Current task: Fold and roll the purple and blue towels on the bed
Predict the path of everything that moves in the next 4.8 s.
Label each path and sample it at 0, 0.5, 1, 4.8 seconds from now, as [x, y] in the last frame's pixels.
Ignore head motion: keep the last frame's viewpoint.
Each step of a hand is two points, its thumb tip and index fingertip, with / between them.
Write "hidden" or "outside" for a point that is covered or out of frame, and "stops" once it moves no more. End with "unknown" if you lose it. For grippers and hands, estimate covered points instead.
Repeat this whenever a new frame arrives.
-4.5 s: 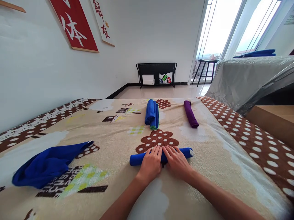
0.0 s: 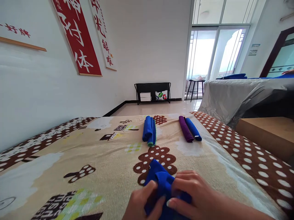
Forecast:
right hand: [170, 198]/[177, 197] [170, 204]/[177, 211] [170, 197]/[176, 209] unknown

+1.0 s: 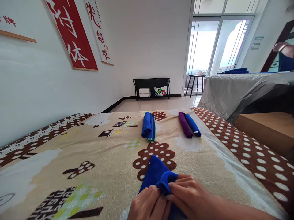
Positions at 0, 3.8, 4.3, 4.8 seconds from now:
royal blue towel: [160, 182] hidden hidden [167, 191]

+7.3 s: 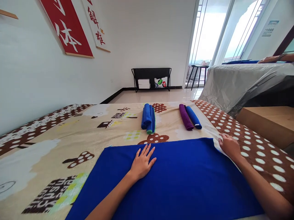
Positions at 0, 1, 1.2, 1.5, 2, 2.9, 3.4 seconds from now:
left hand: [155, 159]/[156, 148] [135, 152]/[133, 144] [165, 154]/[164, 144] [135, 154]/[135, 144] [136, 162]/[136, 149] [156, 192]/[161, 172] [104, 206]/[103, 187]
right hand: [214, 137]/[216, 134] [192, 144]/[193, 137] [164, 154]/[163, 145] [190, 148]/[187, 140] [191, 158]/[188, 147] [176, 192]/[167, 177] [221, 189]/[220, 171]

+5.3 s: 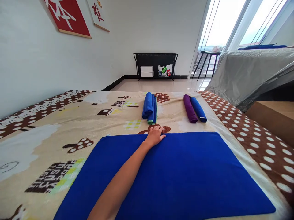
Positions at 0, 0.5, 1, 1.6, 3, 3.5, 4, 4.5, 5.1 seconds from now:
royal blue towel: [164, 171] [162, 172] [169, 191] [153, 101] [160, 168] [161, 170] [161, 173] stops
left hand: [165, 135]/[163, 131] [165, 135]/[163, 131] [151, 95]/[151, 99] outside unknown

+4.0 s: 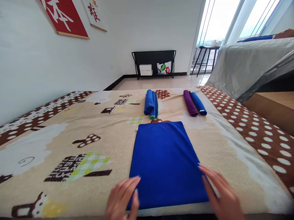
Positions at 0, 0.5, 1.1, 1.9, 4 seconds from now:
left hand: [136, 194]/[143, 180] [132, 193]/[136, 175] [142, 145]/[142, 136] [157, 145]/[155, 135] unknown
right hand: [205, 186]/[198, 171] [202, 185]/[199, 168] [182, 137]/[182, 129] [171, 143]/[170, 133] [199, 198]/[194, 184]

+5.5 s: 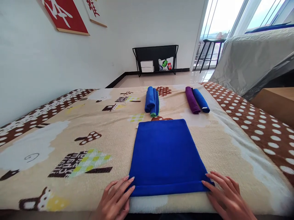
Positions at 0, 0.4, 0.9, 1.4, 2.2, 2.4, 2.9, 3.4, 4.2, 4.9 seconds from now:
royal blue towel: [166, 156] [166, 155] [167, 155] [165, 152] [165, 151] [165, 150] [165, 150] [165, 150] [164, 146] [164, 145]
left hand: [124, 197]/[136, 188] [127, 189]/[132, 187] [121, 193]/[133, 188] [126, 180]/[130, 173] [155, 188]/[165, 175] [144, 182]/[149, 169] [146, 177]/[149, 161] [146, 168]/[149, 154] [135, 170]/[142, 171] [140, 169]/[145, 156]
right hand: [212, 194]/[204, 183] [214, 185]/[206, 178] [213, 192]/[207, 182] [205, 171]/[204, 169] [182, 187]/[171, 173] [185, 180]/[181, 164] [185, 173]/[184, 157] [186, 167]/[183, 152] [199, 166]/[195, 168] [190, 167]/[184, 156]

